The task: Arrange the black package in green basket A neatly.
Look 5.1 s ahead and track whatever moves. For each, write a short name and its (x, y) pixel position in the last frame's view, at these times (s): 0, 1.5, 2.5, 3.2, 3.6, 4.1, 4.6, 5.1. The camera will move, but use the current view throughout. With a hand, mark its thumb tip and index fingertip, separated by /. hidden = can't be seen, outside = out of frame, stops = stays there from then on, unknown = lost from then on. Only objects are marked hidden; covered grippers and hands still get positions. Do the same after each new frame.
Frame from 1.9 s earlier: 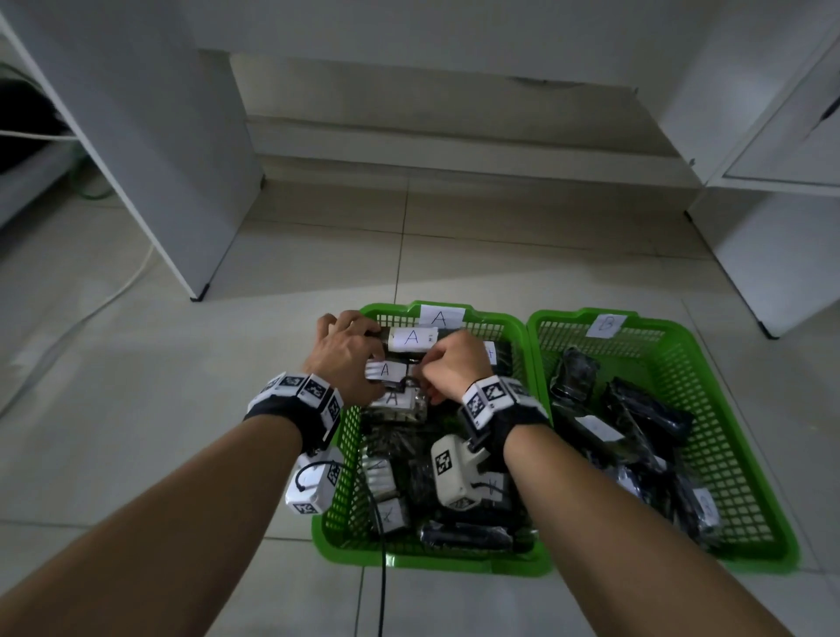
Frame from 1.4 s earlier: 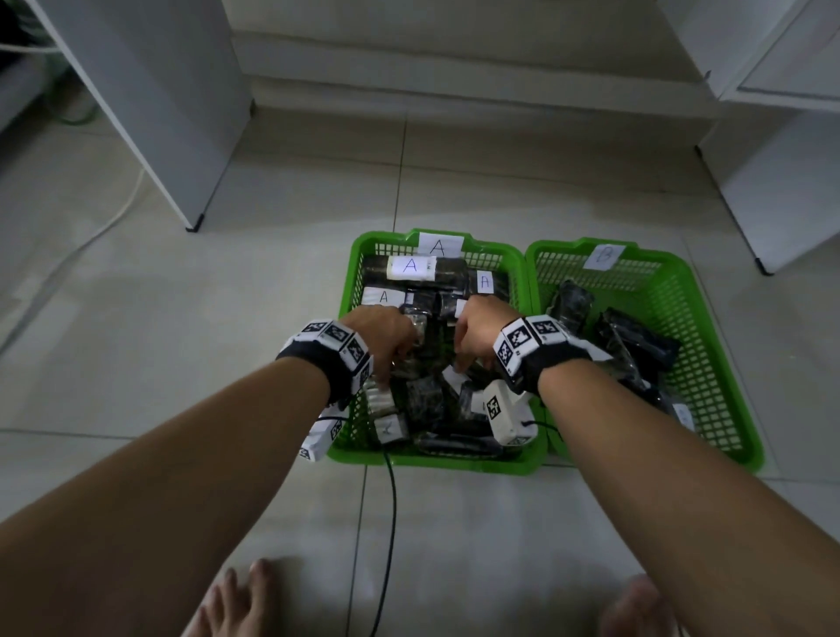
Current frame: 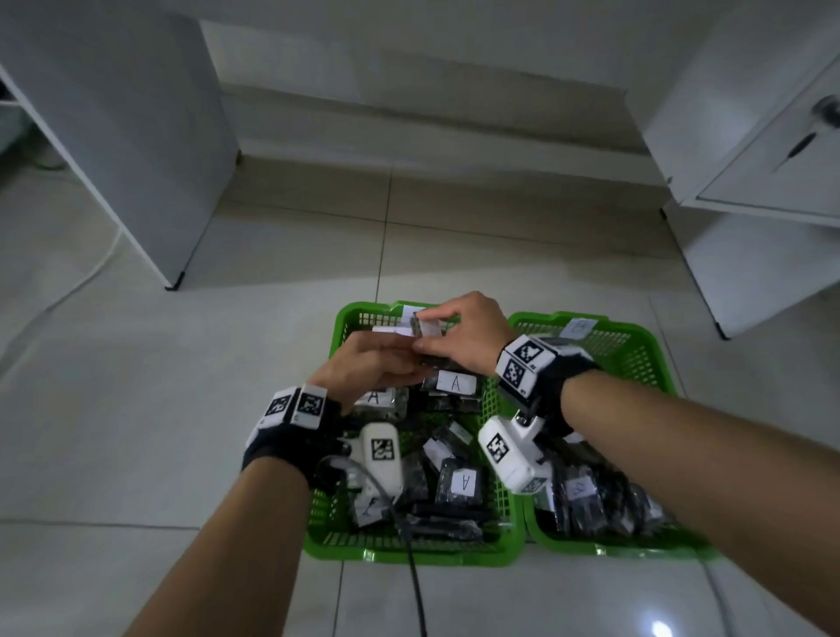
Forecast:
long black package with white A label: hidden hidden hidden (424, 412) (390, 359) (384, 354) (387, 352) (389, 366)
small black package with blue A label: (470, 361) (470, 361) (470, 361) (488, 368) (483, 353) (466, 359) (468, 349) (469, 356)
short black package with white A label: (427, 328) (405, 374) (417, 381) stops
left hand: (408, 372)/(424, 354) (371, 404)/(380, 356) (424, 434)/(420, 432) (397, 382)/(394, 393) (350, 351)/(352, 355) (349, 350)/(352, 353) (356, 352)/(357, 355) (348, 358)/(351, 344)
right hand: (413, 345)/(420, 318) (417, 380)/(415, 380) (465, 393)/(484, 408) (466, 398)/(496, 364) (470, 375)/(480, 327) (477, 390)/(463, 363) (477, 363)/(467, 342) (443, 440)/(463, 437)

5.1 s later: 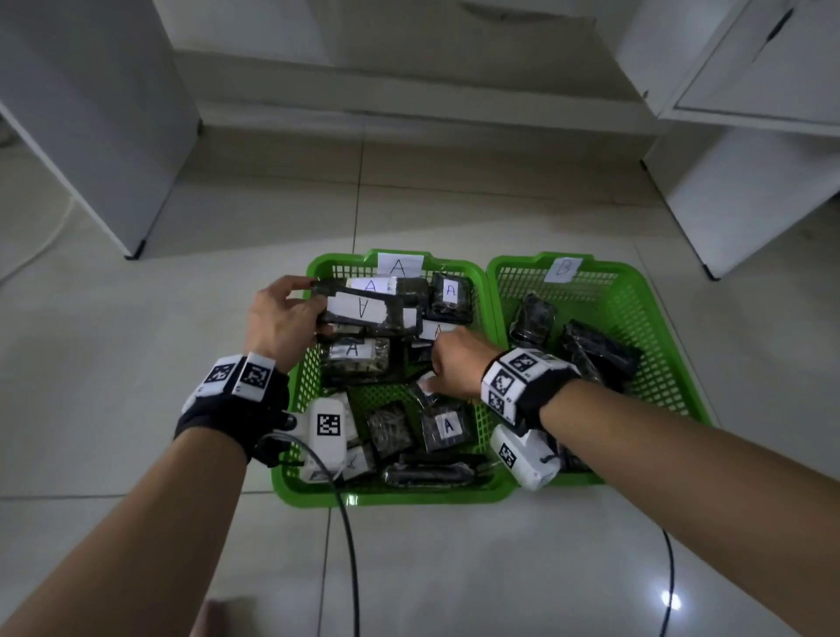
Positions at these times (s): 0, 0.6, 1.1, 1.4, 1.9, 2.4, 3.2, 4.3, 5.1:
long black package with white A label: (365, 309) (364, 317) (356, 310) (356, 310) (357, 313) (376, 340) (363, 328) (384, 285) (364, 311)
small square black package with A label: (425, 386) (432, 374) (436, 365) (435, 379) (445, 380) stops
left hand: (319, 301)/(322, 287) (318, 311)/(323, 287) (313, 307)/(321, 293) (312, 307)/(321, 293) (319, 312)/(325, 295) (334, 326)/(345, 309) (345, 361)/(336, 317) (327, 316)/(319, 278) (333, 365)/(349, 354)
right hand: (428, 385)/(448, 379) (449, 405)/(435, 382) (441, 389)/(431, 357) (454, 379)/(444, 375) (459, 347)/(448, 340) (400, 367)/(410, 349) (387, 343)/(379, 295) (372, 306)/(392, 279) (387, 369)/(379, 366)

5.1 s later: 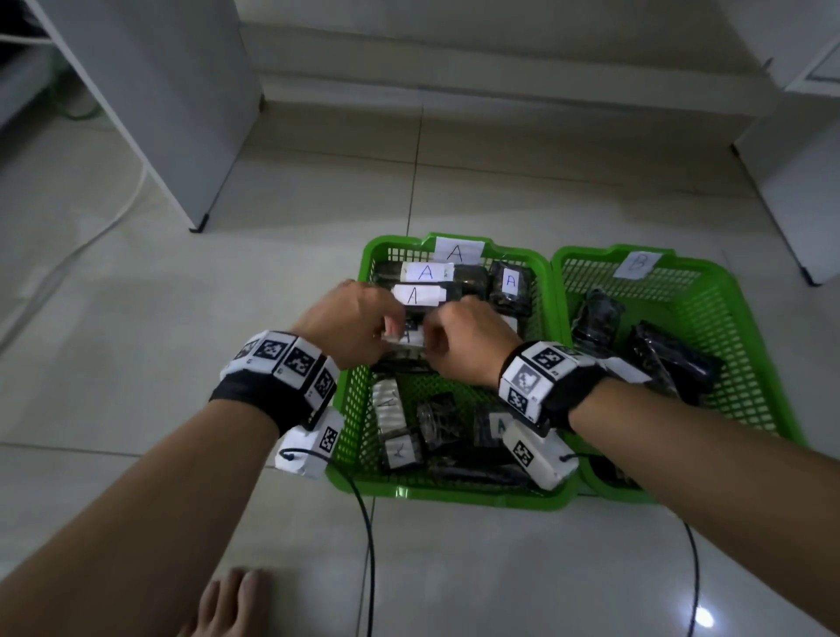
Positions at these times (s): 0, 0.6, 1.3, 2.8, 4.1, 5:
square black package with A label: (496, 426) (496, 426) (496, 426) (500, 429) hidden (525, 329)
shiny dark wrapped package: (441, 420) (441, 420) (441, 420) (445, 423) (435, 361) hidden
white-faced wrapped package: (388, 406) (406, 398) (520, 321) (505, 317) stops
left hand: (386, 350)/(403, 341) (410, 390)/(413, 377) (463, 319)/(463, 303) (436, 411)/(445, 391) (414, 363)/(415, 351) (460, 381)/(461, 386)
right hand: (440, 359)/(433, 355) (476, 374)/(462, 364) (505, 344)/(519, 327) (515, 423)/(503, 409) (506, 374)/(495, 361) (509, 361)/(515, 321)

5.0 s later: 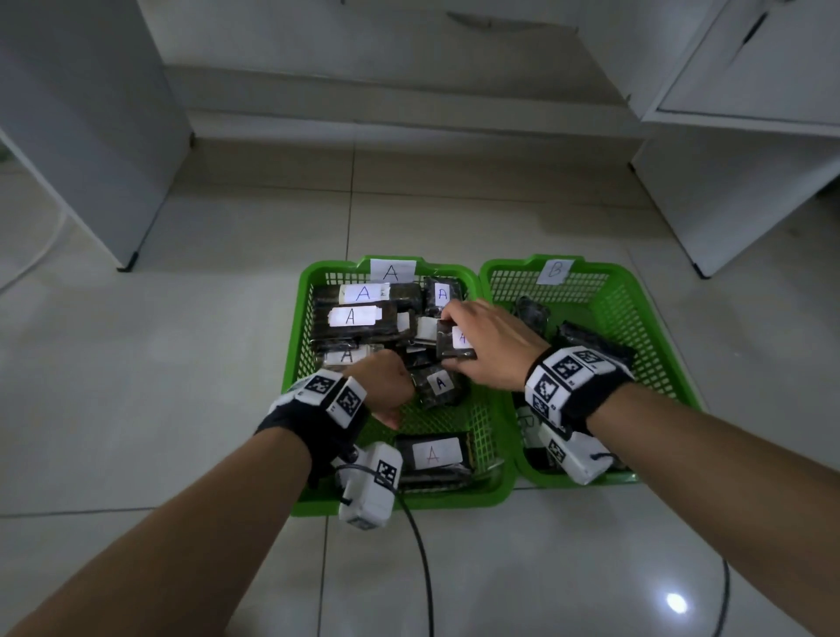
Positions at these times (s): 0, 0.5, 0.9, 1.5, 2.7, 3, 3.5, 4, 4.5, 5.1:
square black package with A label: (457, 339) (448, 350) (438, 369) (435, 376) (431, 382) (429, 384) (484, 355) (468, 341) (468, 339) hidden
black package with red A label: (434, 453) (434, 453) (434, 453) (417, 447) (358, 352) (362, 354) (431, 375) (427, 385) stops
left hand: (402, 394)/(405, 400) (404, 385)/(425, 374) (402, 377)/(415, 386) (393, 440)/(388, 435) (333, 331)/(340, 330) (342, 332)/(346, 330) (408, 358)/(415, 355) (403, 357)/(411, 348) (404, 379)/(397, 380) (346, 340)/(356, 313)
right hand: (445, 370)/(447, 332) (449, 375)/(435, 331) (461, 360)/(442, 359) (459, 385)/(445, 362) (442, 419)/(437, 404) (417, 403)/(437, 384) (457, 369)/(488, 363) (443, 356)/(466, 345) (442, 354)/(468, 342) (431, 361)/(419, 353)

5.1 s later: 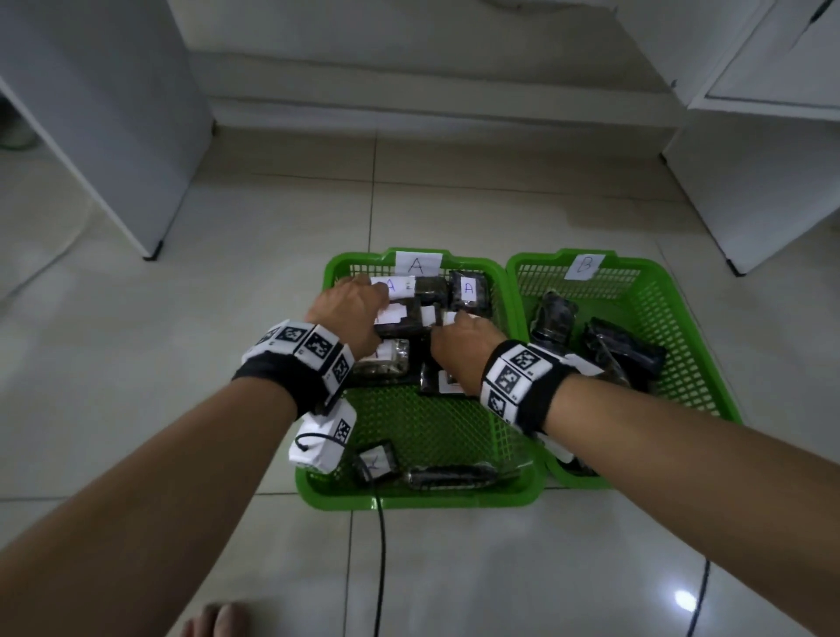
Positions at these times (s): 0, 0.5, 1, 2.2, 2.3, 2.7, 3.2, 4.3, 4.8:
tiny black package with A label: (377, 461) (377, 461) (377, 461) (377, 461) (377, 461) (377, 461) (377, 461) (387, 361) (377, 337)
flat black package in clear wrap with A label: (453, 475) (453, 475) (453, 475) (453, 475) (453, 475) (453, 475) (453, 475) (461, 364) (482, 285)
left hand: (373, 333)/(383, 306) (372, 339)/(384, 300) (361, 329)/(383, 296) (361, 332)/(383, 296) (363, 332)/(384, 295) (372, 335)/(383, 297) (396, 372)/(400, 368) (384, 357)/(391, 350) (368, 335)/(370, 328)
right hand: (459, 356)/(446, 348) (459, 374)/(455, 333) (441, 348)/(442, 296) (428, 366)/(421, 368) (435, 361)/(427, 367) (435, 371)/(446, 354) (483, 354)/(482, 348) (465, 336)/(466, 361) (499, 293)/(510, 264)

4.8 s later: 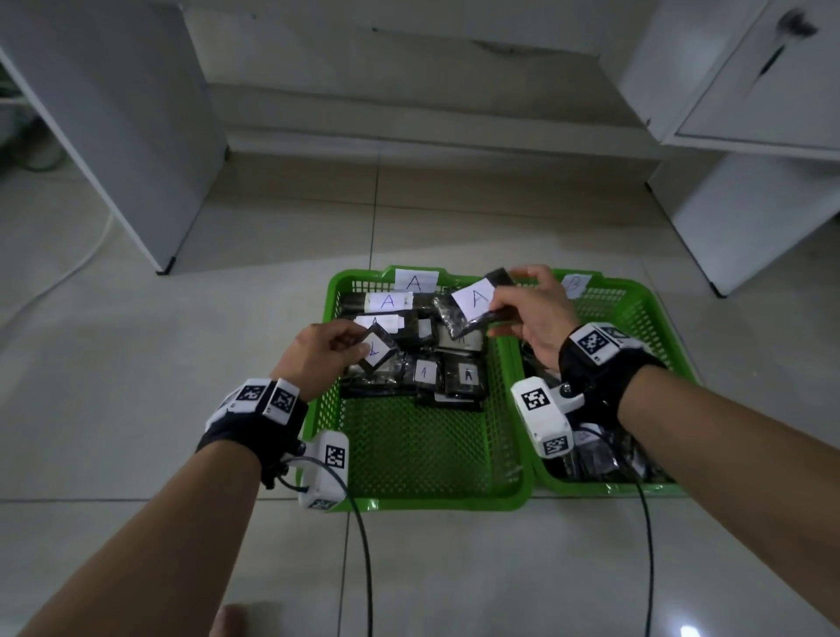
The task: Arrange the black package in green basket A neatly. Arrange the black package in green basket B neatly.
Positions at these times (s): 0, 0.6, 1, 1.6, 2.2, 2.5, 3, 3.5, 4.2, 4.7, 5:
tiny black package with A label: (375, 348) (384, 360) (393, 351) (410, 332) (438, 333) (460, 309) (468, 327) (473, 331) stops
flat black package in clear wrap with A label: (474, 301) (451, 357) (452, 359) stops
long glossy black package: (611, 362) (611, 362) (611, 362) (611, 362) (611, 362) hidden hidden hidden (596, 357) (590, 351) (575, 352)
left hand: (367, 346)/(369, 340) (376, 357)/(377, 351) (385, 348)/(383, 347) (394, 332)/(397, 320) (435, 328)/(432, 313) (441, 303)/(437, 294) (413, 335)/(417, 313) (443, 306)/(441, 295) (569, 344)/(584, 341) (584, 360)/(569, 352) (573, 324)/(559, 328)
right hand: (490, 308)/(500, 282) (464, 361)/(448, 340) (455, 391)/(453, 344) (432, 386)/(448, 327) (440, 335)/(438, 310) (456, 332)/(458, 290) (460, 356)/(466, 310) (468, 348)/(478, 317) (604, 369)/(610, 367) (634, 351)/(618, 338) (613, 360)/(611, 349)

